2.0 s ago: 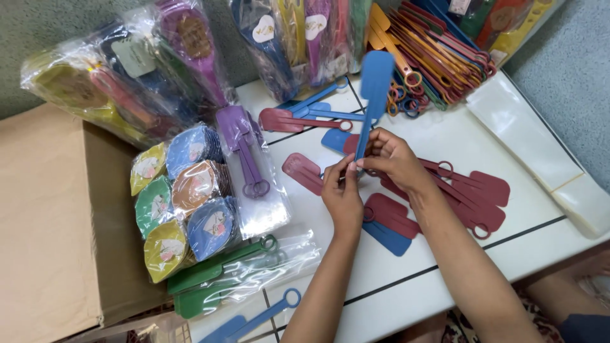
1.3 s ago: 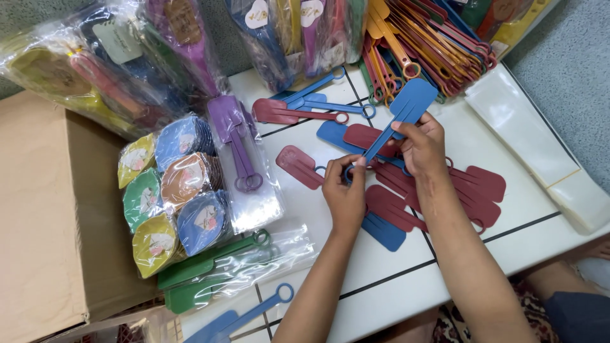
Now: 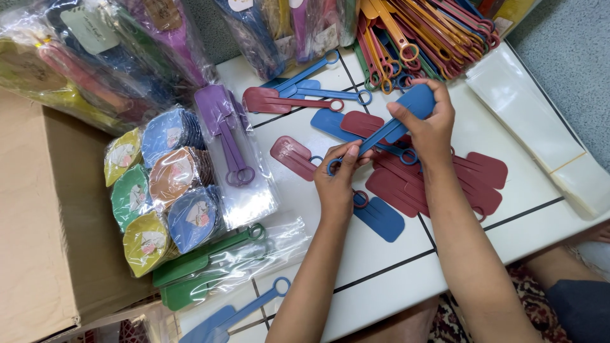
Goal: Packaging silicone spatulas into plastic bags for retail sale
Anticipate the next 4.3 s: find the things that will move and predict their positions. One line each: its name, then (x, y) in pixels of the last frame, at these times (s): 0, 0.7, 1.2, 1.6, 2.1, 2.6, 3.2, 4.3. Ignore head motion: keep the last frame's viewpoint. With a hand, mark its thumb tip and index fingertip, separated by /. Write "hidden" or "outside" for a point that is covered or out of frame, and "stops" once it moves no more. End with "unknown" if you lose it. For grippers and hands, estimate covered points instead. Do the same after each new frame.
blue silicone spatula: (384, 129) (379, 123) (371, 117) (370, 121) (369, 117) (383, 105) (379, 122) (382, 118)
left hand: (355, 147)/(358, 141) (342, 145)/(348, 137) (334, 144)/(341, 135) (331, 143)/(339, 136) (335, 143)/(339, 136) (318, 147)/(330, 142) (326, 150)/(305, 134) (316, 150)/(314, 142)
right hand: (389, 103)/(417, 78) (446, 86)/(432, 85) (379, 115)/(420, 72) (429, 89)/(420, 81) (392, 112)/(417, 74) (399, 99)/(440, 72) (418, 99)/(430, 90) (424, 90)/(445, 88)

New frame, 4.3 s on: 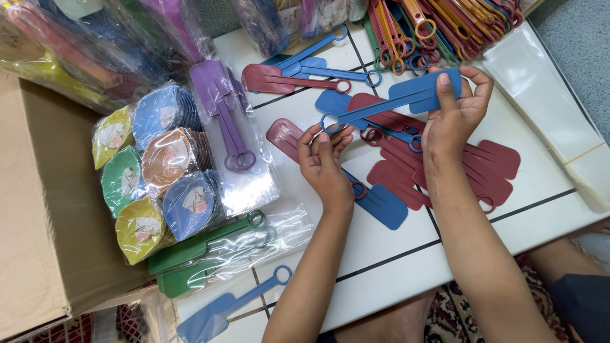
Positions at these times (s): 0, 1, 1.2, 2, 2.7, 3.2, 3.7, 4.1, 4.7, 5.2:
blue silicone spatula: (395, 102) (389, 107) (384, 105) (375, 99) (358, 109) (353, 112) (344, 124) (346, 132) (323, 134) (329, 133)
left hand: (322, 135)/(320, 126) (330, 131)/(337, 122) (325, 130)/(336, 123) (325, 130)/(336, 125) (325, 127)/(330, 120) (331, 126)/(337, 114) (316, 132)/(330, 122) (364, 128)/(352, 118) (341, 138)/(340, 144) (345, 137)/(343, 144)
right hand: (443, 72)/(466, 70) (442, 73)/(455, 70) (444, 75)/(447, 68) (384, 95)/(437, 58) (385, 92)/(407, 66) (367, 116)/(352, 91) (371, 115)/(357, 80) (354, 120)/(350, 113) (489, 104)/(510, 94) (521, 100)/(526, 104)

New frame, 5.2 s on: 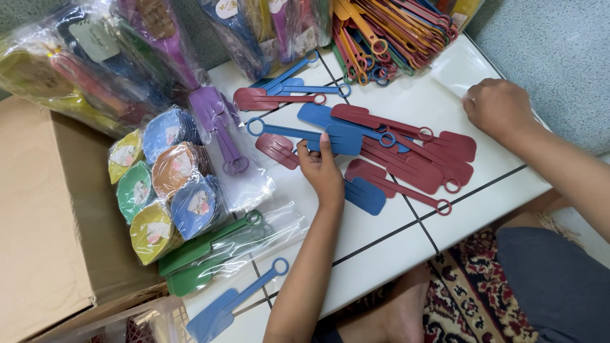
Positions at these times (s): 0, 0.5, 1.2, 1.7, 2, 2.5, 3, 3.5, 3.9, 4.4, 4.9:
blue silicone spatula: (308, 134) (308, 135) (345, 137) (361, 142) (332, 134) (362, 144) (344, 136) (330, 132) (332, 133) (338, 133) (337, 132)
clear plastic bag: (496, 105) (516, 52) (449, 121) (440, 163) (419, 154) (439, 155) (439, 154) (434, 150) stops
left hand: (321, 136)/(321, 143) (321, 137)/(320, 146) (348, 140)/(347, 140) (370, 145)/(366, 159) (339, 135)/(343, 138) (372, 149)/(352, 167) (351, 138)/(350, 147) (334, 132)/(338, 139) (337, 133)/(340, 139) (342, 134)/(346, 140) (343, 132)/(347, 139)
right hand: (467, 97)/(474, 100) (513, 41)/(516, 45) (434, 106)/(427, 102) (405, 149)/(401, 148) (441, 153)/(439, 152) (424, 149)/(406, 136) (410, 143)/(406, 141) (414, 137)/(413, 137) (412, 137)/(410, 144) (414, 135)/(412, 139) (413, 135)/(411, 137)

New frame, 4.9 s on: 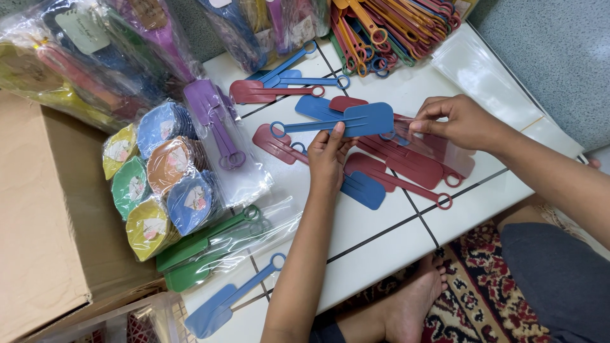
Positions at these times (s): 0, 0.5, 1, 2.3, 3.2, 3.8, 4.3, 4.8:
blue silicone spatula: (335, 124) (338, 124) (338, 124) (337, 122) (340, 123) (343, 124) (351, 126) (345, 127)
clear plastic bag: (435, 143) (436, 144) (435, 142) (434, 142) (434, 142) (437, 141) (436, 143) (411, 127)
left hand: (341, 124)/(345, 131) (345, 124)/(348, 131) (345, 123)/(348, 130) (342, 124)/(345, 129) (344, 125)/(346, 130) (350, 126)/(352, 131) (360, 129)/(346, 150) (356, 128)/(359, 137)
right hand: (413, 126)/(411, 128) (414, 127)/(413, 128) (414, 127)/(412, 127) (410, 134)/(415, 129) (410, 127)/(414, 122) (412, 130)/(412, 126) (407, 132)/(411, 129) (386, 153)/(389, 89)

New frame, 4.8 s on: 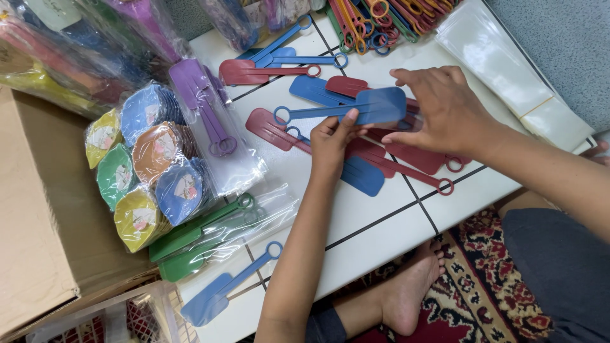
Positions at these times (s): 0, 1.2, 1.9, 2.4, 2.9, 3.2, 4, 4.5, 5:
blue silicone spatula: (344, 111) (340, 113) (347, 115) (349, 115) (354, 114) (361, 110) (394, 102) (400, 102) (400, 101)
clear plastic bag: (415, 111) (397, 113) (398, 115) (397, 114) (397, 112) (395, 109) (386, 106) stops
left hand: (356, 112)/(358, 121) (334, 108)/(350, 118) (324, 104)/(352, 101) (348, 111)/(349, 108) (331, 110)/(326, 111) (319, 108)/(302, 100) (323, 111)/(323, 109) (339, 112)/(334, 103) (349, 115)/(341, 104)
right hand: (388, 138)/(391, 69) (381, 130)/(385, 102) (374, 134)/(373, 106) (370, 133)/(370, 107) (372, 129)/(372, 104) (377, 125)/(375, 99) (367, 121)/(367, 96) (368, 114)/(364, 96) (376, 102)/(364, 88)

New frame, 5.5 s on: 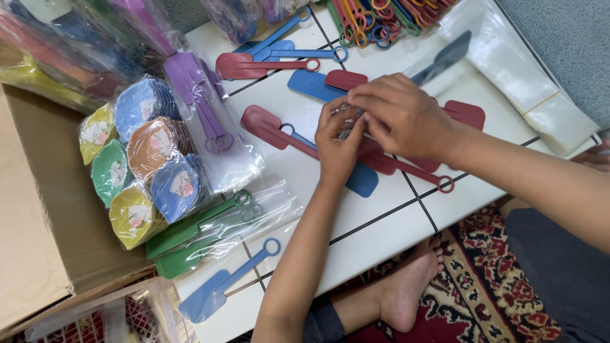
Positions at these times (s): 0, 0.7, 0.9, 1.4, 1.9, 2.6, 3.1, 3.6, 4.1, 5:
blue silicone spatula: (415, 82) (382, 77) (401, 60) (445, 16) (331, 90) (289, 80) (272, 150) (246, 255) stops
clear plastic bag: (405, 87) (368, 83) (381, 72) (420, 42) (356, 106) (316, 74) (293, 140) (261, 245) (258, 246) (258, 250)
blue silicone spatula: (348, 171) (348, 171) (348, 171) (348, 171) (348, 171) (348, 171) (348, 171) (348, 171) (348, 171) (348, 135)
dark red silicone spatula: (291, 141) (291, 141) (291, 141) (291, 141) (291, 141) (291, 141) (291, 141) (291, 141) (291, 141) (297, 127)
left hand: (365, 114)/(360, 107) (323, 101)/(317, 102) (328, 100)/(325, 102) (380, 119)/(379, 104) (343, 94)/(346, 114) (256, 95)/(242, 84) (250, 170)/(247, 185) (230, 276)/(179, 303) (225, 275)/(184, 275) (355, 152)/(351, 125)
right hand: (363, 112)/(351, 103) (376, 123)/(386, 70) (383, 113)/(398, 62) (404, 72)/(461, 13) (398, 133)/(387, 106) (342, 254)/(324, 243) (318, 271)/(298, 250) (350, 210)/(340, 201) (342, 230)/(323, 217) (382, 137)/(377, 133)

